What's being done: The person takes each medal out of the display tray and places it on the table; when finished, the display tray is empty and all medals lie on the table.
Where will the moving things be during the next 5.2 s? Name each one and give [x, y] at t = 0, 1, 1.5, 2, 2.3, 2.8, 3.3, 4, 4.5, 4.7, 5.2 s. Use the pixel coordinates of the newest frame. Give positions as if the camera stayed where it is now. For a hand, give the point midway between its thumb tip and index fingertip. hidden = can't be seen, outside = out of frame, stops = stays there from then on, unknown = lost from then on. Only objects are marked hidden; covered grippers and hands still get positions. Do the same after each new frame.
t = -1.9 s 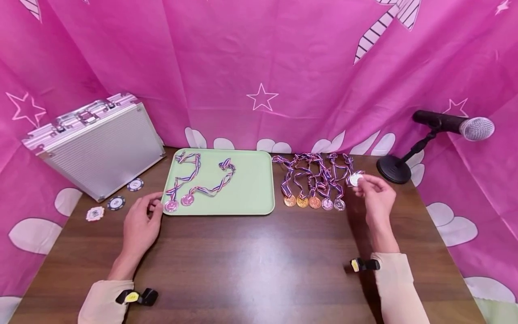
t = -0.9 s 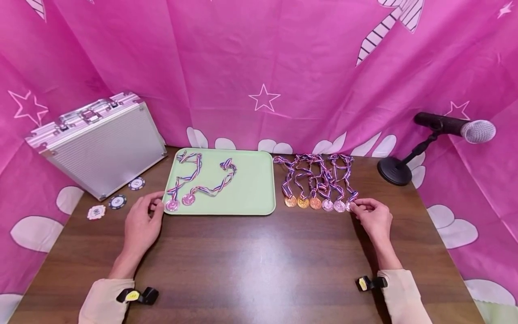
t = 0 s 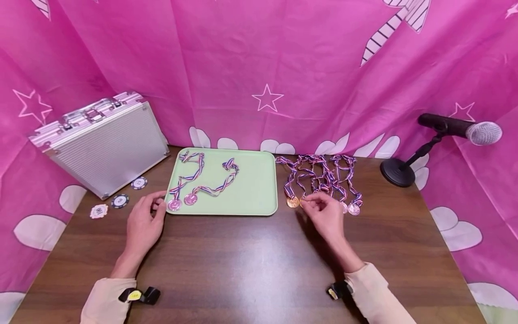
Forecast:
silver medal with striped ribbon: [190, 200] [190, 200] [191, 199] [212, 206] [213, 205] [229, 200] [259, 168] [379, 123] [371, 182] [367, 197] [368, 212]
right hand: [294, 201] [205, 209] [182, 207] [206, 203] [207, 203] [220, 195] [254, 162] [373, 119] [363, 177] [359, 191] [359, 205]

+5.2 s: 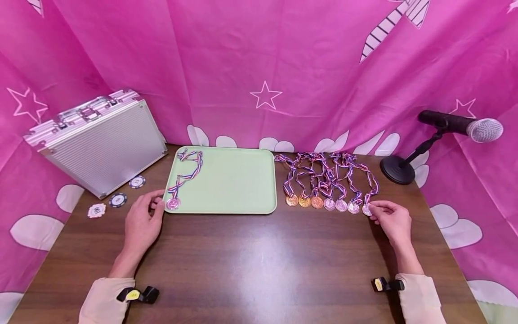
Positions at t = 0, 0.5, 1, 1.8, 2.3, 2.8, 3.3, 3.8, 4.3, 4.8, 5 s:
silver medal with striped ribbon: [172, 203] [172, 203] [172, 203] [172, 203] [172, 203] [172, 203] [174, 203] [202, 203] [227, 204] stops
right hand: [359, 203] [359, 204] [353, 196] [268, 205] [216, 205] [181, 202] [173, 200] [195, 200] [220, 200] stops

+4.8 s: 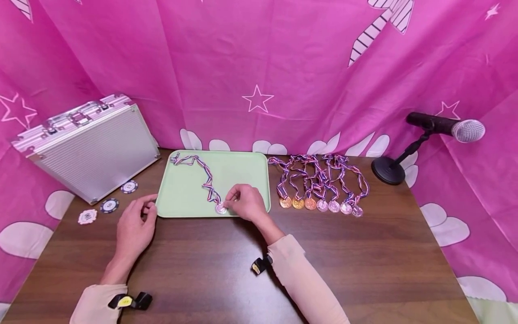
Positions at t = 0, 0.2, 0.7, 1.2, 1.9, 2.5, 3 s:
silver medal with striped ribbon: [221, 209] [221, 208] [231, 203] [250, 183] [365, 123] [373, 165] [374, 209]
right hand: [218, 202] [216, 200] [221, 199] [245, 179] [360, 118] [368, 161] [364, 204]

